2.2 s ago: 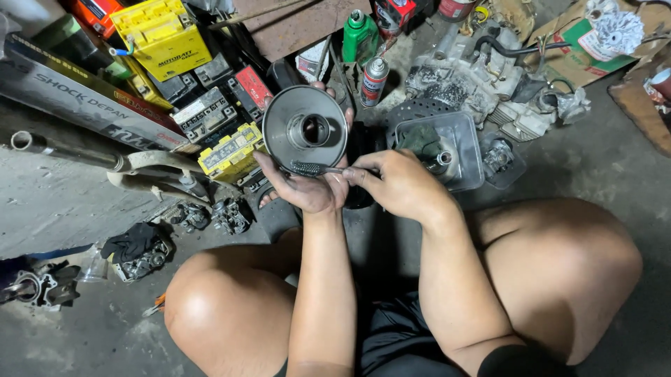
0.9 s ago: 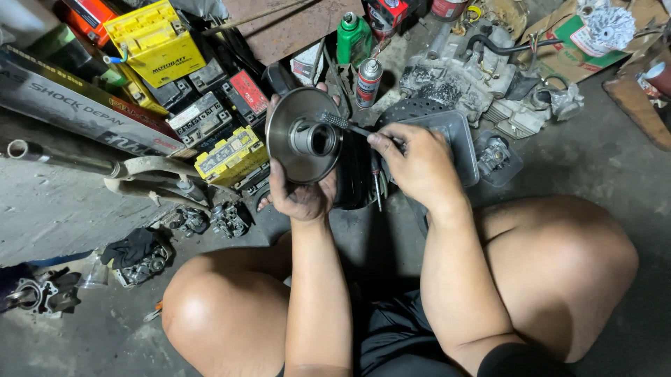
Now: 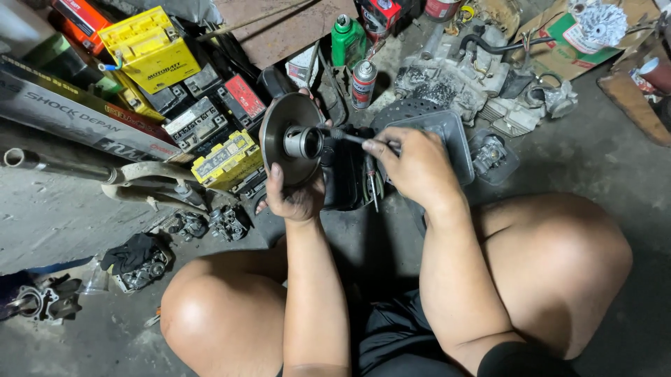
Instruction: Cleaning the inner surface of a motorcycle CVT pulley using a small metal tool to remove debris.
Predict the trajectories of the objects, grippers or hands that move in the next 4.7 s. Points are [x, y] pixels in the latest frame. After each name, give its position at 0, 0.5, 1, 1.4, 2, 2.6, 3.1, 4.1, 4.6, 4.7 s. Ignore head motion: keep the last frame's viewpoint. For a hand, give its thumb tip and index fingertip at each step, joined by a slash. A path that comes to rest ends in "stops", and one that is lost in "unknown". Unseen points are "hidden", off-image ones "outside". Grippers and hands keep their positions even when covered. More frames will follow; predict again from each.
round metal CVT pulley: [294, 139] [292, 138] [285, 138] [283, 135] [280, 140] [333, 151] [312, 146] [300, 143] [310, 146] [304, 146]
small brush with green and dark handle: [363, 140] [367, 154] [355, 176] [353, 180] [357, 127] [361, 135] [366, 132] [344, 181] [334, 178] [345, 181]
left hand: [294, 159]/[269, 122] [272, 161]/[276, 115] [248, 166]/[260, 118] [245, 163]/[258, 114] [228, 164]/[257, 112] [265, 148]/[327, 121] [249, 165]/[294, 122] [244, 163]/[285, 109] [257, 169]/[286, 122] [246, 169]/[280, 113]
right hand: [372, 144]/[372, 148] [378, 155]/[373, 170] [358, 181]/[361, 175] [359, 179]/[360, 174] [370, 135]/[372, 132] [366, 136]/[380, 137] [375, 139]/[389, 141] [354, 185]/[355, 182] [346, 181]/[349, 177] [359, 182]/[361, 179]

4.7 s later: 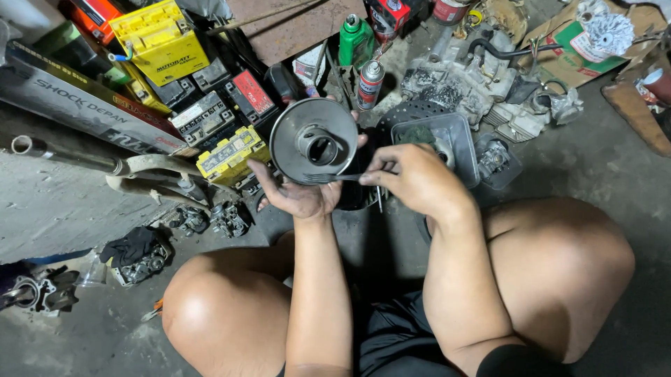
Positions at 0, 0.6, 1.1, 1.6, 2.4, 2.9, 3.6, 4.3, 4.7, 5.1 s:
round metal CVT pulley: [315, 140] [324, 140] [325, 138] [341, 146] [324, 145] [305, 137] [329, 126] [335, 130] [350, 133] [363, 131]
small brush with green and dark handle: [353, 178] [348, 174] [349, 137] [376, 131] [384, 149] [350, 171] [377, 160] [374, 187] [372, 203] [372, 203]
left hand: [256, 163]/[291, 107] [262, 166]/[302, 113] [275, 151]/[304, 120] [270, 141]/[336, 126] [256, 152]/[311, 107] [260, 155]/[275, 106] [333, 152]/[320, 96] [361, 143]/[319, 97] [384, 145]/[331, 99] [391, 147]/[359, 92]
right hand: [367, 179]/[369, 176] [367, 178]/[370, 172] [357, 153]/[372, 152] [390, 139]/[402, 139] [395, 159]/[404, 158] [365, 175]/[369, 176] [390, 168]/[389, 166] [353, 171]/[354, 176] [369, 111]/[360, 120] [380, 107]/[364, 111]

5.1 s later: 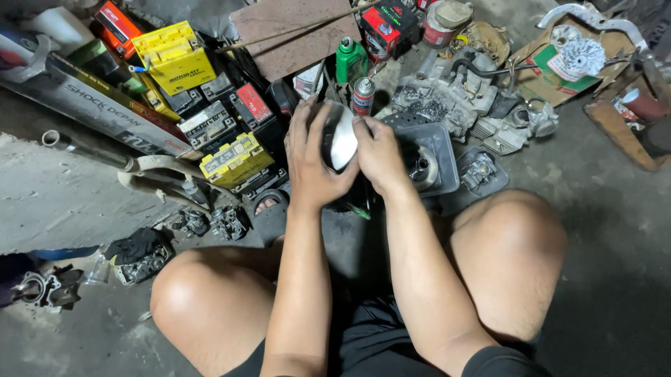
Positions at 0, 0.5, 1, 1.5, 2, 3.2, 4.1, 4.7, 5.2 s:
round metal CVT pulley: [339, 137] [332, 135] [338, 135] [334, 136] [336, 130] [324, 139] [324, 134] [329, 137] [313, 160]
left hand: [362, 151]/[332, 102] [288, 122]/[311, 117] [293, 121]/[314, 120] [283, 121]/[312, 115] [289, 115]/[317, 109] [286, 127]/[305, 118] [285, 126]/[303, 120] [312, 124]/[304, 119] [301, 117]/[301, 132]
right hand: [355, 118]/[342, 122] [369, 115]/[354, 117] [376, 112]/[360, 112] [375, 109]/[362, 107] [374, 104]/[361, 104] [363, 110]/[347, 132] [362, 115]/[346, 116] [360, 117]/[348, 120] [316, 140]/[314, 145]

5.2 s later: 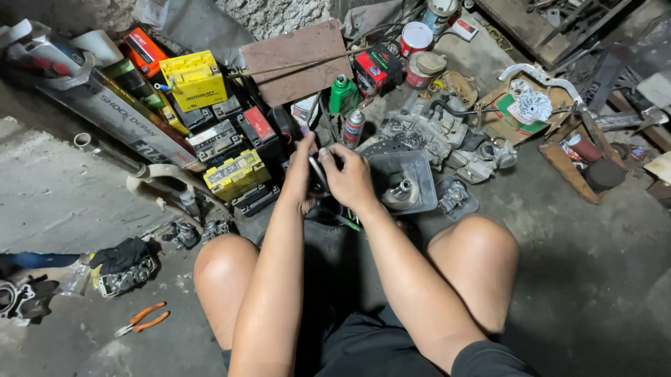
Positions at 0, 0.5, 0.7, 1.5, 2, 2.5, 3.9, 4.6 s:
round metal CVT pulley: [318, 171] [296, 158] [296, 156] [297, 148] [301, 146] [303, 147] [325, 157] [327, 168]
small brush with green and dark handle: [344, 219] [338, 214] [337, 212] [352, 169] [340, 170] [343, 159] [358, 147] [359, 149]
left hand: [311, 131]/[306, 147] [270, 131]/[289, 126] [271, 132]/[289, 124] [260, 137]/[293, 111] [265, 139]/[292, 109] [275, 140]/[303, 107] [296, 134]/[336, 122] [291, 142]/[340, 146]
right hand: [323, 152]/[320, 157] [338, 207]/[343, 207] [341, 208]/[344, 205] [363, 176]/[367, 178] [352, 187]/[348, 184] [353, 178]/[351, 178] [369, 159]/[367, 160] [366, 160]/[364, 153]

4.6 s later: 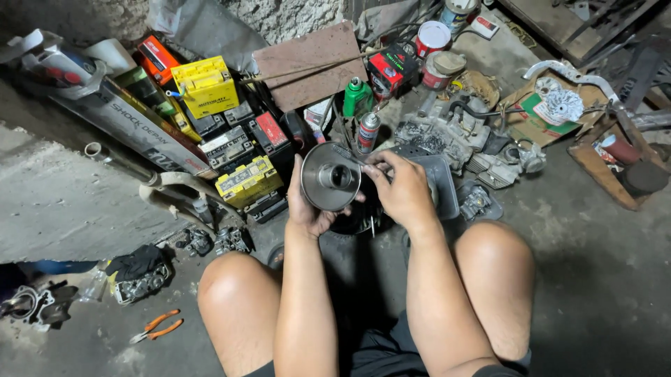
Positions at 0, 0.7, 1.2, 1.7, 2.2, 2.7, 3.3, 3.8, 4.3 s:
round metal CVT pulley: [331, 177] [342, 191] [344, 199] [337, 196] [329, 184] [300, 169] stops
small brush with green and dark handle: [363, 163] [360, 175] [354, 187] [355, 179] [353, 171] [337, 187] [344, 172] [343, 185] [334, 195]
left hand: [294, 153]/[344, 154] [311, 159]/[359, 166] [317, 164]/[364, 181] [306, 164]/[356, 176] [299, 160]/[342, 162] [266, 171]/[284, 136] [265, 173]/[284, 135] [263, 183]/[288, 139] [262, 177]/[281, 139]
right hand: [370, 169]/[368, 162] [366, 176]/[365, 173] [364, 184]/[360, 180] [359, 180]/[358, 176] [358, 173]/[359, 169] [347, 188]/[345, 187] [355, 174]/[351, 173] [350, 187]/[344, 191] [345, 196]/[340, 203]

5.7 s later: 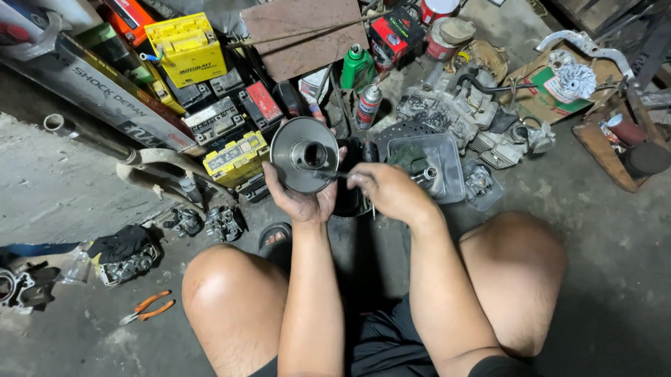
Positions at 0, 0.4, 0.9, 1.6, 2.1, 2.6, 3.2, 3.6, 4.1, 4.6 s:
round metal CVT pulley: [305, 154] [317, 156] [307, 155] [303, 153] [327, 153] [334, 154] [292, 153] [303, 156] [309, 157] [313, 156]
small brush with green and dark handle: [345, 176] [360, 146] [348, 166] [341, 177] [366, 184] [362, 170] [356, 149] [346, 169] [352, 167] [329, 191]
left hand: [261, 163]/[283, 128] [269, 160]/[298, 120] [269, 162]/[283, 123] [269, 156]/[283, 129] [340, 162]/[326, 126] [347, 164]/[334, 129] [249, 163]/[277, 126] [263, 163]/[295, 124] [264, 160]/[301, 123] [269, 161]/[291, 125]
right hand: [359, 178]/[351, 186] [368, 150]/[362, 154] [355, 168]/[347, 174] [353, 177]/[350, 191] [371, 185]/[368, 183] [364, 190]/[367, 190] [364, 156]/[362, 155] [356, 179]/[353, 177] [359, 178]/[357, 175] [340, 198]/[331, 203]

